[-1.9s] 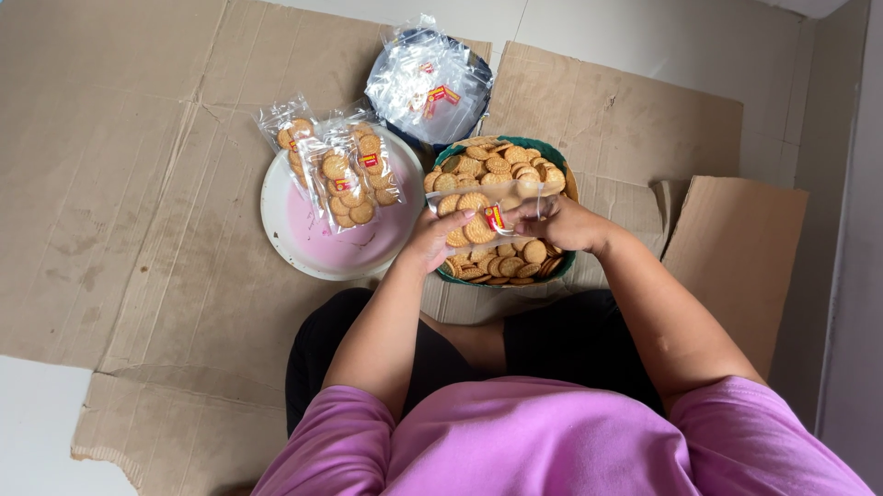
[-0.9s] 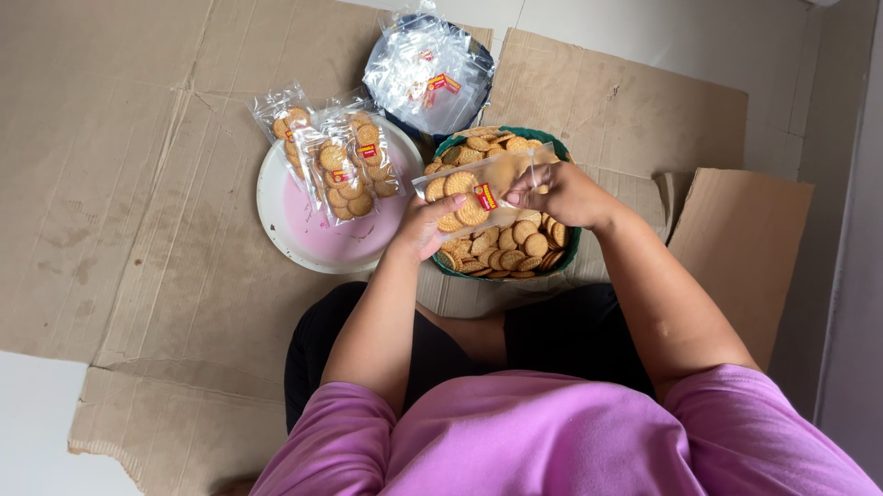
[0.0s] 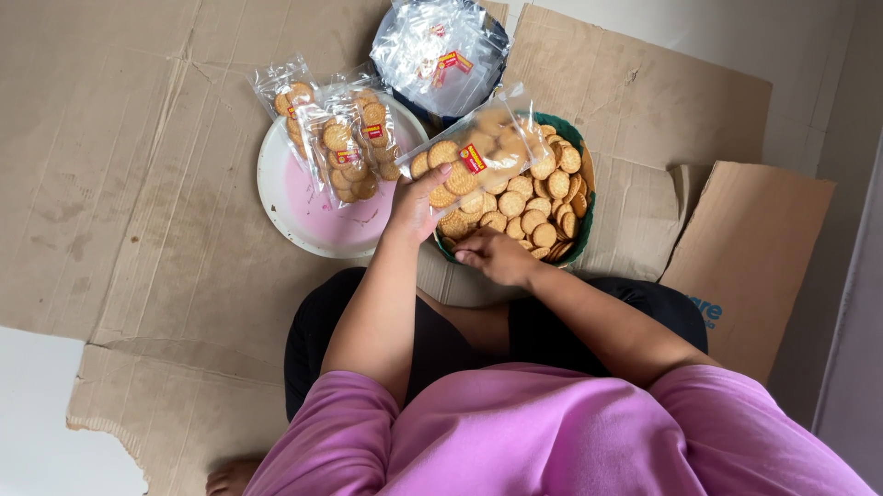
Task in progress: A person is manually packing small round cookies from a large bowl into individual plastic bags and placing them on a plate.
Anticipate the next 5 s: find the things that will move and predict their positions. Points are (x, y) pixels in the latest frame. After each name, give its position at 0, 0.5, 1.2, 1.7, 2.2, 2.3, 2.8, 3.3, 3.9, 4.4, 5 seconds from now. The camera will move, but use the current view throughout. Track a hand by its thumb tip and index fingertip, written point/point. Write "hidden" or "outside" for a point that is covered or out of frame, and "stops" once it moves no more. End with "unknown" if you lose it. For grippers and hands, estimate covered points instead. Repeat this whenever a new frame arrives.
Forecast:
clear plastic cookie bag with red label: (469, 156) (470, 156) (475, 160) (485, 178) (494, 191) (498, 193) (505, 193) (508, 190) (525, 216) (506, 197) (495, 187)
small round cookie: hidden (492, 221) (535, 207) (585, 143) (518, 191) (516, 196) (510, 184) (510, 186) hidden hidden hidden
left hand: (451, 169)/(442, 157) (448, 169)/(441, 160) (449, 173)/(441, 161) (462, 185)/(456, 167) (475, 192)/(470, 175) (478, 195)/(473, 176) (488, 202)/(483, 180) (499, 205)/(491, 183) (495, 210)/(504, 219) (499, 224)/(499, 205) (489, 214)/(490, 193)
right hand: (459, 259)/(455, 251) (490, 233)/(495, 216) (544, 214)/(541, 204) (590, 154)/(610, 141) (556, 172)/(545, 162) (537, 199)/(537, 174) (522, 200)/(534, 182) (528, 195)/(531, 186) (541, 205)/(540, 190) (535, 165)/(532, 141) (529, 249)/(526, 243)

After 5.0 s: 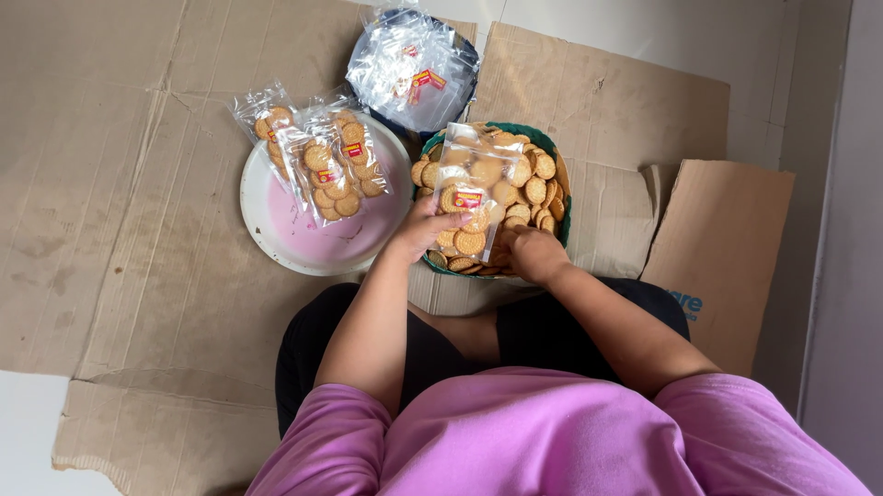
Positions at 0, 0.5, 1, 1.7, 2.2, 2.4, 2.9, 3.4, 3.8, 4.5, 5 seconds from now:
clear plastic cookie bag with red label: (470, 196) (476, 202) (482, 208) (478, 214) (480, 212) (481, 214) (476, 211) (460, 191) (441, 178) (446, 185) (472, 209)
small round cookie: hidden (550, 161) (538, 144) (469, 216) (468, 210) (470, 212) hidden hidden hidden hidden hidden
small round cookie: hidden hidden hidden hidden hidden hidden hidden hidden hidden (500, 216) (535, 142)
left hand: (467, 222)/(466, 201) (469, 232)/(467, 207) (479, 241)/(478, 217) (480, 242)/(477, 224) (481, 236)/(480, 214) (483, 239)/(481, 214) (480, 228)/(479, 211) (467, 213)/(460, 188) (444, 189)/(440, 172) (449, 194)/(444, 169) (471, 226)/(472, 196)
right hand: (510, 254)/(507, 248) (560, 164)/(559, 153) (551, 143)/(550, 136) (501, 214)/(491, 193) (490, 205)/(491, 196) (489, 207)/(493, 201) (482, 202)/(480, 199) (508, 139)/(505, 118) (483, 245)/(481, 228) (504, 213)/(500, 203) (547, 148)/(553, 133)

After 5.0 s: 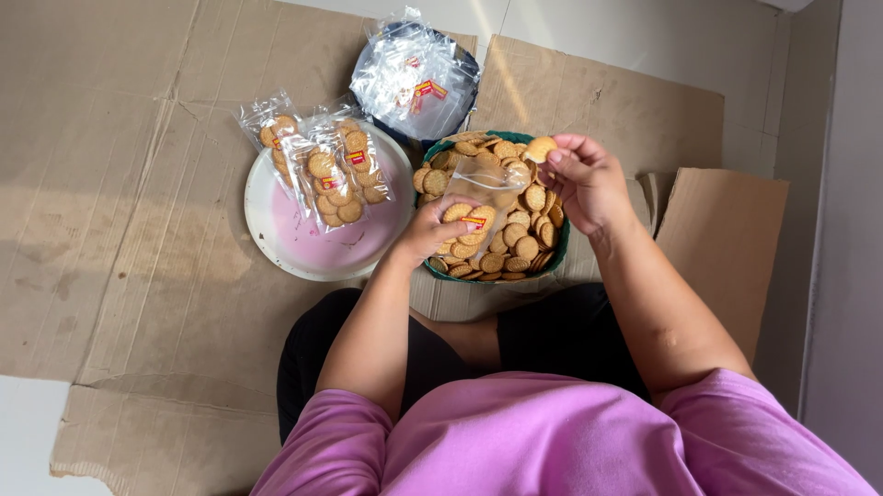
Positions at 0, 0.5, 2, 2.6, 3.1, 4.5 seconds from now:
clear plastic cookie bag with red label: (476, 214) (478, 225) (455, 201) (473, 213) (476, 219) (477, 224)
small round cookie: (539, 149) (466, 218) (431, 185) (456, 202) (460, 207) hidden
small round cookie: hidden hidden hidden (527, 151) (519, 127) (489, 211)
left hand: (475, 230)/(477, 201) (480, 239)/(479, 212) (458, 202)/(457, 176) (479, 226)/(481, 195) (480, 231)/(485, 201) (486, 242)/(484, 215)
right hand: (551, 154)/(557, 139) (504, 192)/(497, 195) (512, 230)/(513, 218) (534, 149)/(536, 135) (524, 133)/(532, 122) (494, 211)/(496, 202)

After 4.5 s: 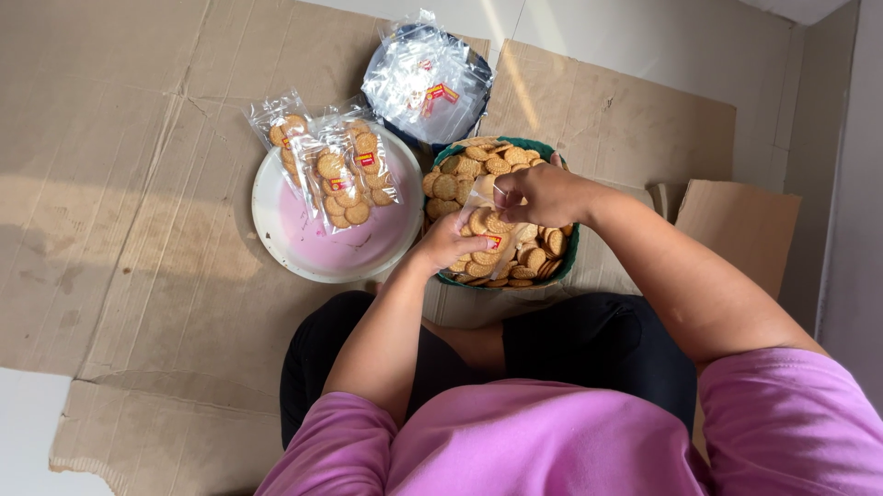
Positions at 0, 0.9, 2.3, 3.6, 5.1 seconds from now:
clear plastic cookie bag with red label: (487, 233) (488, 234) (497, 260) (455, 261) (331, 211)
left hand: (496, 250)/(494, 223) (493, 225)/(490, 217) (488, 228)/(490, 228) (442, 231)/(446, 226) (295, 191)/(300, 188)
right hand: (505, 221)/(507, 211) (498, 210)/(500, 187) (492, 224)/(495, 222) (467, 224)/(468, 227) (478, 214)/(470, 218)

